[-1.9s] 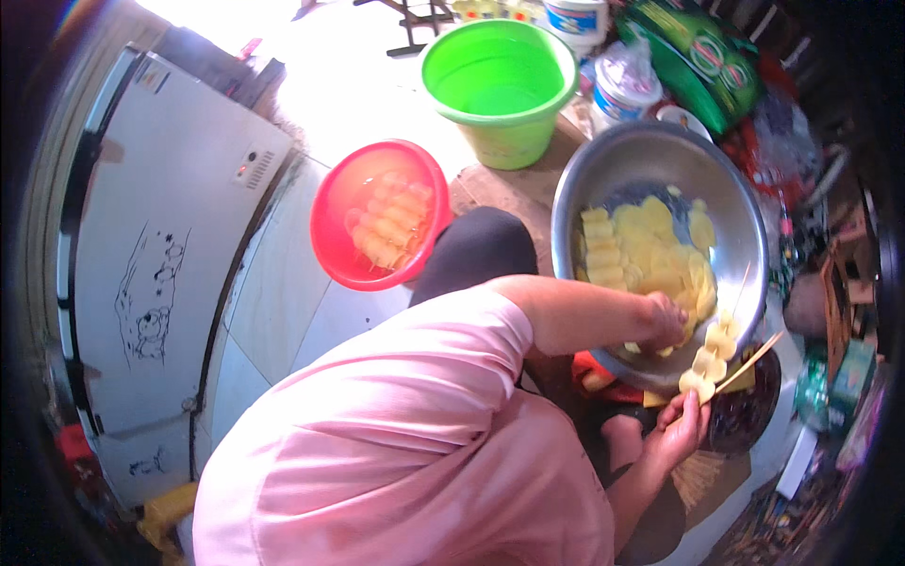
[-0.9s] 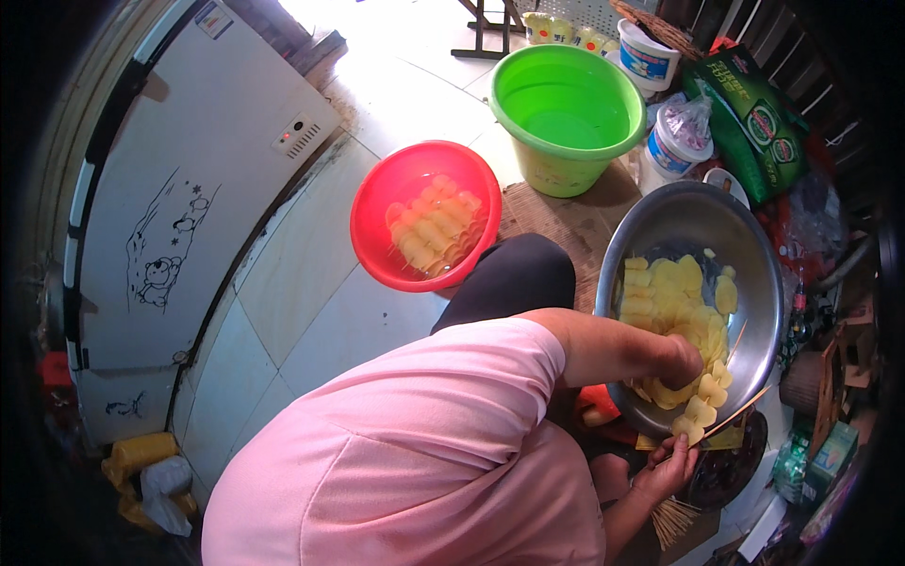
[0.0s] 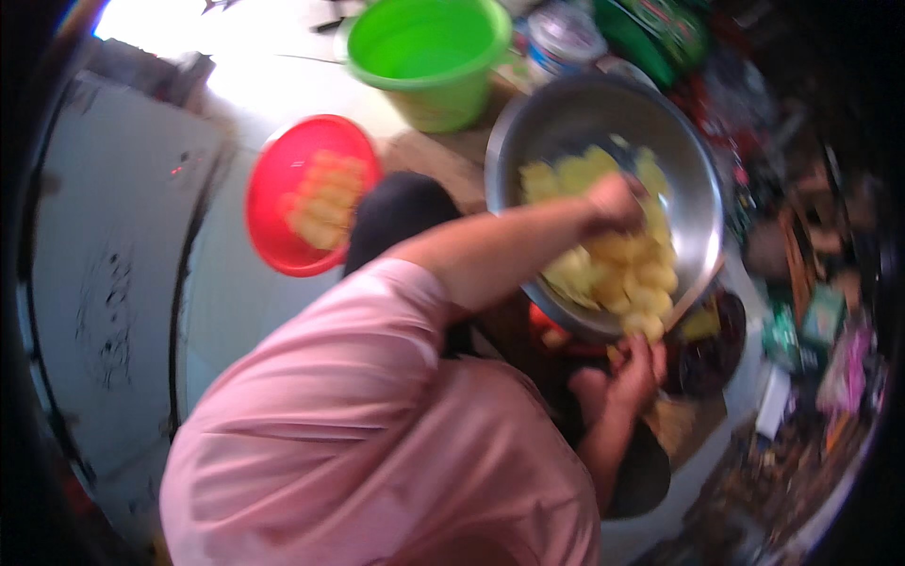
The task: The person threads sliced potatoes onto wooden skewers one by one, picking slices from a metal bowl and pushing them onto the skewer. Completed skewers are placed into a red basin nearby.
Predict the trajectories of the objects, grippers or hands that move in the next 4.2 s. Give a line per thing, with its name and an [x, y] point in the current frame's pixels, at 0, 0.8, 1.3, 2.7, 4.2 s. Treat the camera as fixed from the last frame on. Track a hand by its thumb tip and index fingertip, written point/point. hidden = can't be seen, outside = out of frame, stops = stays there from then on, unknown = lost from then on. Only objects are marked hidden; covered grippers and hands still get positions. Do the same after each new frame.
wooden skewer full of potato slices: [651, 283] [630, 270] [631, 275] [640, 273] [639, 274]
wooden skewer: [693, 297] [665, 288] [665, 290] [668, 300] [677, 293]
wooden skewer: [696, 297] [669, 289] [667, 291] [669, 300] [678, 293]
potato slice: [633, 194] [635, 149] [645, 187] [646, 232] [642, 251]
left hand: [636, 227]/[641, 209] [637, 153]/[634, 140] [646, 173]/[647, 169] [653, 212]/[647, 214] [637, 169]/[632, 155]
right hand: [639, 332]/[639, 329] [620, 332]/[622, 322] [620, 334]/[620, 325] [625, 332]/[625, 324] [630, 333]/[628, 327]

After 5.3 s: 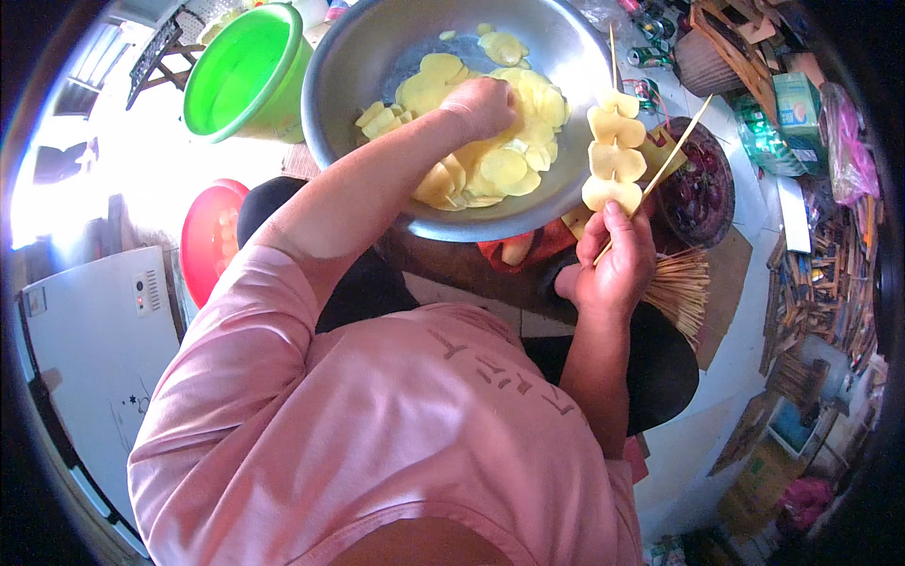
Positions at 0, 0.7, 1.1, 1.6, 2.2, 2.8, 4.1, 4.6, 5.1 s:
wooden skewer full of potato slices: [615, 139] [609, 129] [599, 128] [568, 125] [527, 142] [448, 142] [464, 145] [478, 147] [492, 134]
wooden skewer: [674, 153] [669, 147] [657, 144] [626, 135] [585, 142] hidden [505, 121] [519, 115] [546, 139]
wooden skewer: [676, 153] [670, 147] [661, 144] [634, 138] [590, 142] hidden [506, 120] [520, 115] [547, 139]
potato slice: [615, 108] [611, 98] [599, 97] [564, 97] [517, 114] [434, 118] [453, 117] [468, 116] [481, 106]
potato slice: hidden hidden hidden [504, 78] [487, 91] [387, 29] [410, 36] [456, 85] [468, 80]
left hand: [512, 115]/[506, 108] [546, 103]/[535, 81] [525, 101]/[533, 83] [513, 94]/[507, 74] [486, 107]/[490, 104] [385, 33]/[383, 22] [399, 14]/[409, 14] [450, 65]/[450, 72] [451, 59]/[456, 65]
right hand: [617, 202]/[609, 200] [611, 198]/[600, 195] [600, 198]/[593, 195] [575, 197]/[570, 196] [547, 211]/[543, 201] [480, 209]/[479, 198] [485, 220]/[486, 207] [493, 216]/[493, 205] [515, 208]/[510, 198]

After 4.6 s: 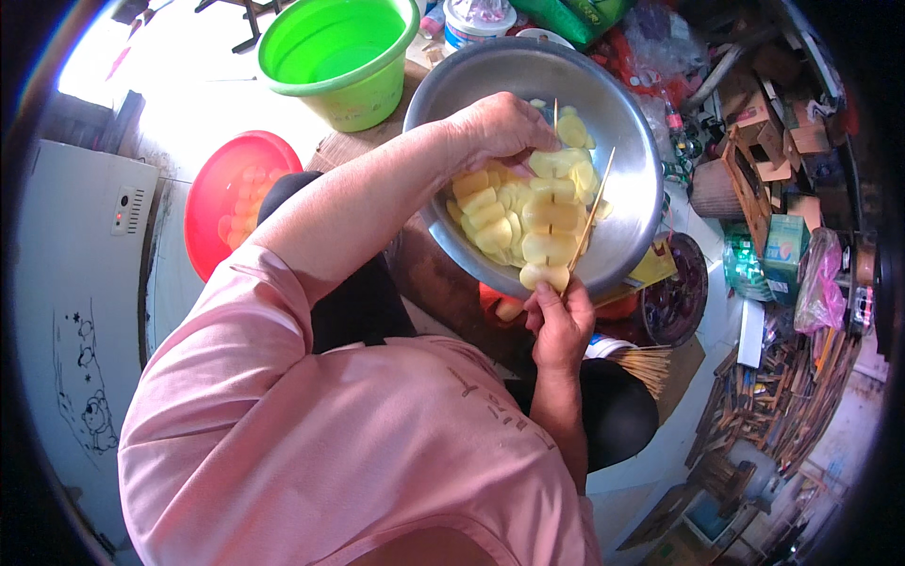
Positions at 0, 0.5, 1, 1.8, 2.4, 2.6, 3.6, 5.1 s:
wooden skewer full of potato slices: [550, 221] [565, 215] [607, 231] [566, 223] [551, 222] [550, 222] [556, 224] [606, 233]
wooden skewer: [593, 209] [605, 236] [651, 242] [603, 252] [594, 240] [592, 240] [593, 242] [649, 250]
wooden skewer: [594, 209] [607, 236] [653, 243] [605, 252] [598, 240] [596, 240] [595, 242] [650, 250]
potato slice: [553, 192] [566, 189] [611, 205] [565, 200] [550, 197] [548, 198] [556, 201] [609, 213]
potato slice: [554, 163] [566, 163] [613, 184] [562, 180] [547, 172] [544, 172] [556, 176] [612, 192]
potato slice: hidden hidden hidden [550, 127] [539, 102] [536, 93] [557, 148] [616, 174]
left hand: [560, 145]/[553, 149] [557, 137]/[554, 143] [542, 211]/[536, 197] [553, 121]/[554, 114] [546, 95]/[539, 86] [548, 88]/[537, 79] [559, 125]/[556, 128] [538, 206]/[534, 195]
right hand: [543, 281]/[543, 272] [563, 281]/[559, 271] [594, 289]/[590, 285] [564, 289]/[563, 281] [555, 290]/[554, 281] [553, 291]/[552, 281] [550, 291]/[550, 282] [596, 294]/[592, 289]

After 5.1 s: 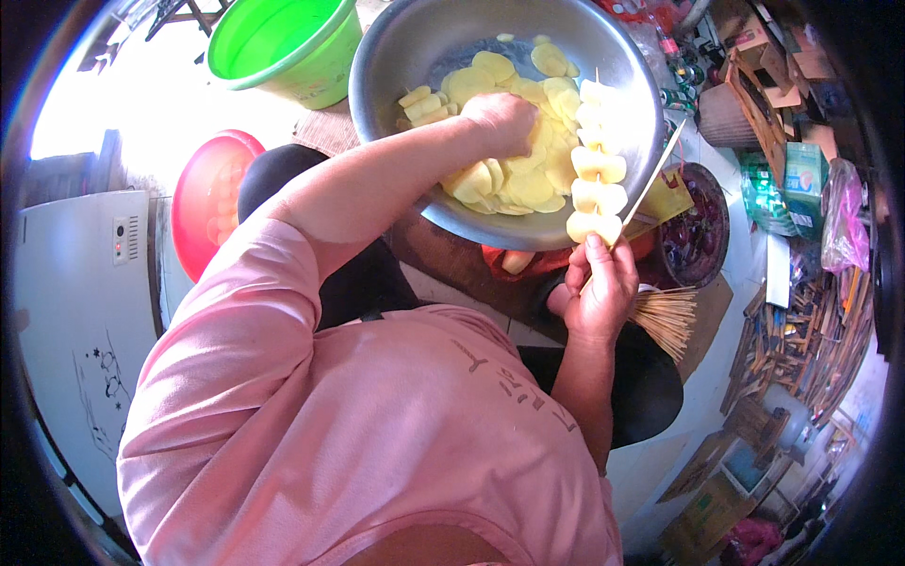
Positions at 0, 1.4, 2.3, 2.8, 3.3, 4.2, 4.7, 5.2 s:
wooden skewer full of potato slices: [598, 164] [554, 157] [540, 160] [535, 157] [540, 158] [546, 146] [532, 139] [458, 147]
wooden skewer: [652, 178] [604, 185] [588, 183] [582, 183] [586, 183] [579, 179] [575, 168] [497, 126]
wooden skewer: [653, 178] [606, 185] [592, 183] [586, 182] [589, 183] [582, 178] [582, 166] [498, 125]
potato slice: [598, 140] [551, 138] [535, 139] [530, 140] [537, 142] [547, 127] [526, 124] [449, 138]
potato slice: [598, 116] [547, 113] [529, 113] [524, 113] [532, 115] [544, 103] [521, 104] [436, 126]
potato slice: [598, 95] [542, 87] [524, 83] [519, 83] [531, 90] [540, 82] [517, 85] [425, 113]
potato slice: hidden [525, 58] [521, 43] [520, 52] [534, 70] [537, 60] [510, 67] [414, 99]
left hand: [523, 146]/[517, 135] [519, 45]/[522, 43] [514, 31]/[517, 29] [516, 34]/[519, 37] [531, 59]/[530, 65] [532, 97]/[530, 99] [478, 34]/[463, 40] [461, 17]/[457, 19]
right hand: [597, 235]/[591, 230] [566, 237]/[561, 226] [553, 238]/[549, 227] [545, 241]/[543, 230] [546, 237]/[545, 226] [541, 227]/[538, 217] [544, 217]/[543, 213] [504, 202]/[505, 204]

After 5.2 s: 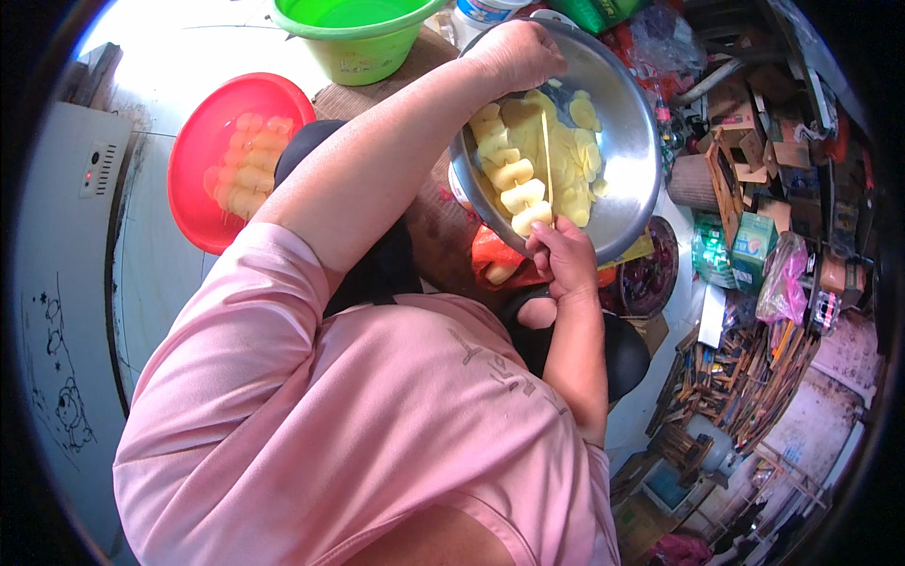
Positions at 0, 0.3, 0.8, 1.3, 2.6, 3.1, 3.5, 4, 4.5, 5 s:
wooden skewer full of potato slices: [509, 167] [511, 168] [515, 183] [536, 199] stops
wooden skewer: [547, 160] [538, 159] [551, 169] [608, 185] [595, 193] [583, 195] [580, 188] [582, 192] [582, 195] [590, 182]
wooden skewer: [549, 160] [544, 159] [560, 175] [612, 186] [597, 193] [597, 198] [598, 195] [599, 198] [599, 196] [601, 187]
potato slice: hidden hidden hidden hidden [576, 149] [598, 132] [597, 124] [595, 149] [590, 162] [597, 160]
left hand: [561, 67]/[550, 63] [530, 98]/[520, 93] [502, 142]/[492, 130] [547, 145]/[543, 135] [577, 147]/[571, 141] [595, 128]/[596, 121] [594, 119]/[595, 115] [597, 131]/[594, 130] [600, 144]/[594, 145] [606, 141]/[598, 140]
right hand: [538, 223]/[535, 225] [531, 217]/[527, 222] [540, 229]/[534, 231] [595, 236]/[576, 230] [581, 250]/[568, 242] [569, 250]/[572, 249] [569, 249]/[570, 251] [570, 250]/[571, 250] [567, 250]/[570, 251] [583, 247]/[577, 243]

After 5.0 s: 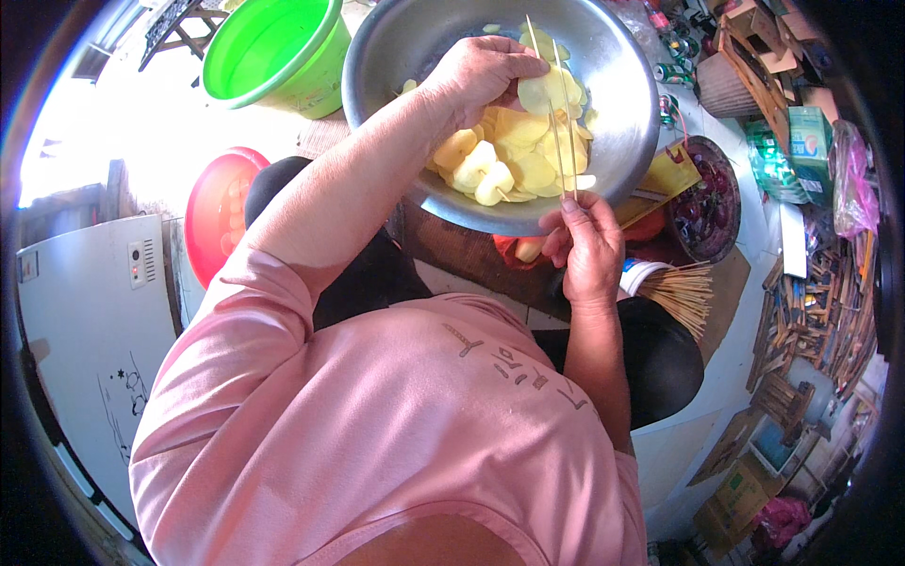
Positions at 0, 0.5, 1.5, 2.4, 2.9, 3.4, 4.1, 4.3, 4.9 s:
wooden skewer: [552, 120] [583, 121] [578, 122] [531, 125] [539, 126] [552, 133] [589, 120] [598, 126] [623, 147]
wooden skewer: [568, 120] [607, 172] [608, 160] [570, 140] [578, 133] [589, 141] [624, 155] [634, 149] [662, 131]
potato slice: [549, 91] [578, 187] [578, 190] [551, 196] [556, 196] [564, 197] [593, 191] [600, 190] [620, 187]
potato slice: hidden hidden hidden [497, 19] [515, 41] [551, 124] [594, 152] [602, 151] [623, 150]
left hand: [546, 64]/[542, 67] [575, 115]/[567, 133] [535, 163]/[532, 150] [485, 14]/[491, 6] [508, 25]/[508, 24] [550, 101]/[548, 108] [524, 110]/[508, 95] [523, 124]/[509, 102] [535, 65]/[530, 63]
right hand: [570, 202]/[565, 198] [581, 199]/[576, 194] [580, 204]/[576, 199] [556, 210]/[550, 205] [559, 213]/[555, 205] [566, 210]/[563, 206] [596, 202]/[593, 197] unknown

